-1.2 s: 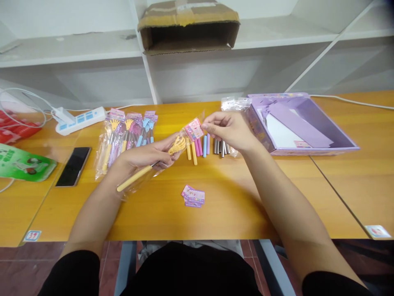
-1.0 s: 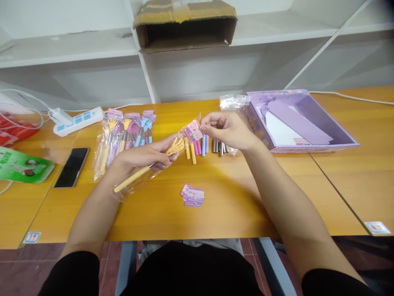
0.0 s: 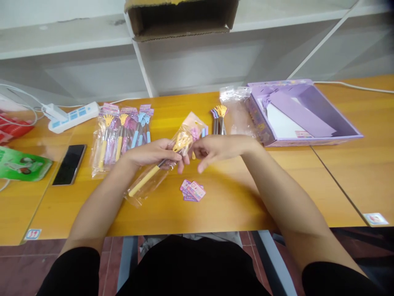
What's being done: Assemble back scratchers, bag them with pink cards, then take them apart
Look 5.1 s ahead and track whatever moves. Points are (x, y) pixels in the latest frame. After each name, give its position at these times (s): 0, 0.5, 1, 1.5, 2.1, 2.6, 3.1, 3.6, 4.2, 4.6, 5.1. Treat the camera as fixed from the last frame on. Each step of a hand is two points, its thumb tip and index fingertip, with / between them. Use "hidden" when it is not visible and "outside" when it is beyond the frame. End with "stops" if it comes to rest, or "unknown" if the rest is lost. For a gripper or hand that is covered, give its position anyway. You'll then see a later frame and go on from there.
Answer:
yellow back scratcher claw with metal shaft: (176, 149) (209, 121) (208, 130) (200, 113) (206, 134) (250, 98) (221, 115) (219, 123) (222, 120) stops
yellow handle grip: (144, 180) (184, 145) (183, 146) (181, 132) (176, 136) (139, 117) (178, 138) stops
clear plastic bag: (165, 160) (266, 69) (279, 74) (241, 118) (241, 118) hidden hidden hidden hidden hidden hidden
blue back scratcher claw with metal shaft: hidden hidden hidden hidden hidden hidden hidden hidden (140, 125) (151, 127) (169, 147)
blue handle grip: hidden hidden hidden hidden hidden hidden hidden hidden (138, 147) (142, 164) (135, 178)
pink label card: hidden hidden hidden hidden hidden hidden hidden hidden (142, 110) (157, 94) (191, 121)
clear plastic bag: hidden hidden hidden hidden hidden hidden hidden hidden (139, 138) (144, 146) (151, 162)
left hand: (186, 160)/(187, 165) (187, 152)/(190, 158) (186, 154)/(189, 157) (186, 142)/(177, 145) (174, 138)/(168, 141) (141, 120)/(139, 127) (174, 146)/(173, 135) (151, 128)/(153, 124) (138, 128)/(128, 118) (157, 139)/(161, 118) (173, 162)/(187, 129)
right hand: (194, 176)/(196, 166) (289, 41)/(264, 69) (277, 79)/(272, 71) (209, 124)/(217, 121) (174, 131)/(192, 144) (226, 92)/(240, 110) (217, 117)/(218, 124) (216, 119)/(220, 124) (204, 118)/(206, 127) (187, 136)/(173, 121) (193, 111)/(194, 118)

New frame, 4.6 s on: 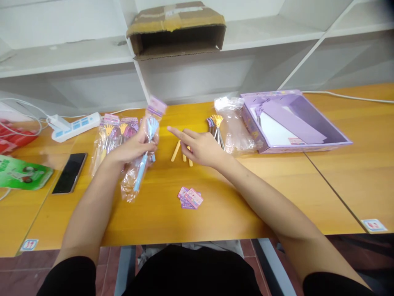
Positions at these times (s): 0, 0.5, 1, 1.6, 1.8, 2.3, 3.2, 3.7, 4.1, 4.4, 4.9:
blue back scratcher claw with metal shaft: (150, 136) (167, 156) (145, 142) (192, 120) (198, 134) (203, 127) (202, 130) (203, 120) (204, 144) (200, 145) (218, 126)
blue handle grip: (141, 172) (134, 186) (127, 187) (173, 156) (174, 161) (178, 154) (176, 149) (177, 143) (172, 148) (170, 146) (138, 131)
pink label card: (156, 106) (187, 131) (190, 175) (188, 197) stops
clear plastic bag: (143, 155) (150, 170) (138, 155) (193, 110) (195, 129) (241, 81) (240, 130) (232, 128) (232, 128) (232, 128) hidden
left hand: (156, 147)/(160, 127) (170, 170)/(184, 138) (153, 158)/(160, 155) (183, 161)/(182, 162) (182, 169)/(183, 171) (183, 167)/(183, 167) (178, 162)/(173, 163) (181, 152)/(173, 158) (174, 150)/(173, 151) (169, 145)/(164, 150) (139, 135)/(136, 140)
right hand: (184, 144)/(171, 130) (188, 122)/(190, 128) (187, 169)/(193, 173) (200, 110)/(207, 131) (221, 93)/(221, 101) (239, 87)/(246, 88) (238, 123)/(246, 121) (223, 128)/(228, 123) (172, 141)/(182, 154) (172, 140)/(188, 152) (205, 112)/(217, 132)

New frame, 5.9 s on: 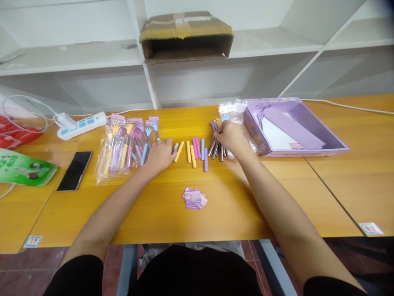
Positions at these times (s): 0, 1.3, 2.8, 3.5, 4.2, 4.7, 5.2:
blue back scratcher claw with metal shaft: (148, 135) (148, 135) (176, 147) (176, 149) (189, 162) (219, 140) (202, 153)
blue handle grip: (144, 154) hidden (151, 173) hidden hidden (189, 162) (170, 171)
pink label card: hidden hidden (192, 127) (196, 134) (194, 194) stops
clear plastic bag: hidden hidden (167, 156) (166, 156) (180, 169) (234, 126) (311, 48)
left hand: (173, 148)/(171, 144) (163, 144)/(154, 137) (189, 146)/(191, 127) (188, 155)/(194, 135) (200, 167)/(198, 165) (192, 178)/(190, 176) (191, 174)/(189, 172)
right hand: (217, 133)/(218, 132) (213, 127)/(214, 133) (203, 128)/(197, 124) (200, 132)/(200, 136) (204, 156)/(199, 158) (270, 100)/(279, 101) (298, 52)/(305, 51)

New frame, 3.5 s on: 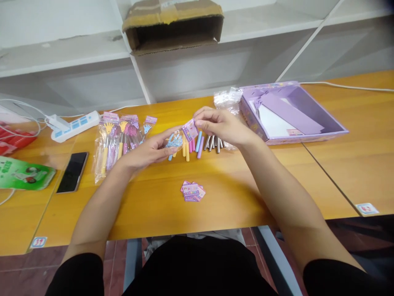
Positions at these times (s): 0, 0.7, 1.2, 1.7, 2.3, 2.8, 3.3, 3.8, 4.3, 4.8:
blue back scratcher claw with metal shaft: (169, 146) (183, 158) (210, 134) (195, 148) (198, 144) (219, 174) (223, 175) (279, 117) (217, 129) (216, 128)
blue handle grip: hidden hidden (182, 158) (164, 168) (171, 159) (193, 168) (193, 165) (141, 134) (154, 140) (167, 147)
pink label card: (190, 129) (192, 188) stops
clear plastic bag: (157, 154) (173, 166) (226, 118) (301, 28) (239, 119) (227, 126) (227, 126) hidden hidden hidden
clear plastic bag: hidden (140, 146) (140, 146) (140, 146) (140, 146) (140, 146) (140, 146) (140, 146) (140, 146) (146, 151)
left hand: (181, 151)/(187, 130) (195, 162)/(194, 160) (186, 173)/(186, 171) (187, 169)/(185, 168) (184, 159)/(188, 163) (188, 169)/(189, 170) (184, 163)/(187, 167) (147, 138)/(151, 139) (160, 145)/(164, 139) (161, 141)/(162, 137)
right hand: (193, 127)/(194, 131) (197, 151)/(194, 153) (259, 88)/(269, 89) (288, 35)/(295, 32) (233, 82)/(234, 85) (187, 168)/(205, 180) (193, 164)/(211, 178) (243, 106)/(257, 126) (219, 130)/(222, 134) (217, 129)/(219, 133)

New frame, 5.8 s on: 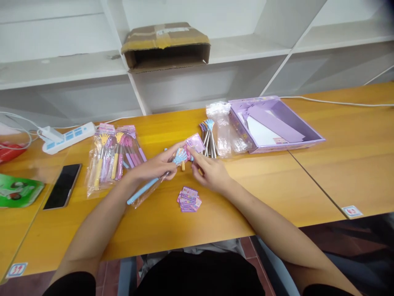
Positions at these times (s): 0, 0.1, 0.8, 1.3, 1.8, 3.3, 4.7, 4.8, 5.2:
blue back scratcher claw with metal shaft: (174, 164) (175, 164) (167, 160) (179, 171) (190, 157) (207, 178) (211, 136) stops
blue handle grip: (142, 191) (144, 190) (134, 190) (148, 201) (153, 185) (178, 173) hidden hidden (159, 152)
pink label card: (194, 144) (193, 146) (214, 149) (188, 197) stops
clear plastic bag: (163, 174) (163, 174) (160, 169) (174, 176) (250, 91) (219, 134) hidden hidden hidden
left hand: (176, 171)/(185, 145) (177, 173)/(187, 146) (171, 168)/(181, 155) (186, 181)/(188, 183) (182, 183)/(183, 181) (180, 170)/(177, 174) (154, 154)/(155, 149) (156, 155)/(156, 150) (161, 154)/(160, 149)
right hand: (193, 168)/(183, 150) (195, 164)/(189, 143) (213, 145)/(214, 150) (197, 145)/(198, 154) (225, 122)/(228, 122) (180, 169)/(196, 180) (210, 137)/(211, 140) (210, 137)/(211, 141) (211, 144)/(216, 149)

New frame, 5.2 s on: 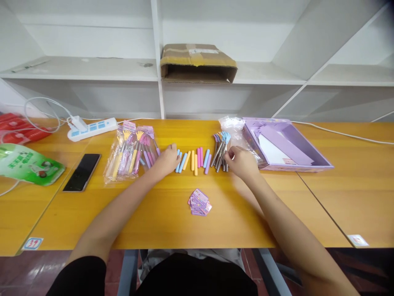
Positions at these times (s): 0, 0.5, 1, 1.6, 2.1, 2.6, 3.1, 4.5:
yellow back scratcher with handle: (135, 152) (135, 152) (135, 152) (151, 160) (183, 176) (188, 177) (178, 166) (191, 163)
pink label card: hidden hidden hidden (171, 130) (216, 155) (218, 167) (219, 178) (199, 200)
clear plastic bag: hidden hidden hidden (152, 160) (186, 176) (191, 176) (185, 164) (254, 135)
left hand: (177, 155)/(176, 151) (154, 140)/(152, 137) (143, 140)/(137, 134) (165, 145)/(162, 142) (206, 167)/(203, 165) (206, 178)/(210, 174) (197, 166)/(193, 164) (193, 168)/(199, 164)
right hand: (226, 153)/(230, 159) (233, 158)/(239, 167) (234, 158)/(240, 167) (233, 159)/(241, 168) (212, 179)/(205, 166) (221, 168)/(220, 169) (216, 176)/(217, 181) (255, 123)/(257, 121)

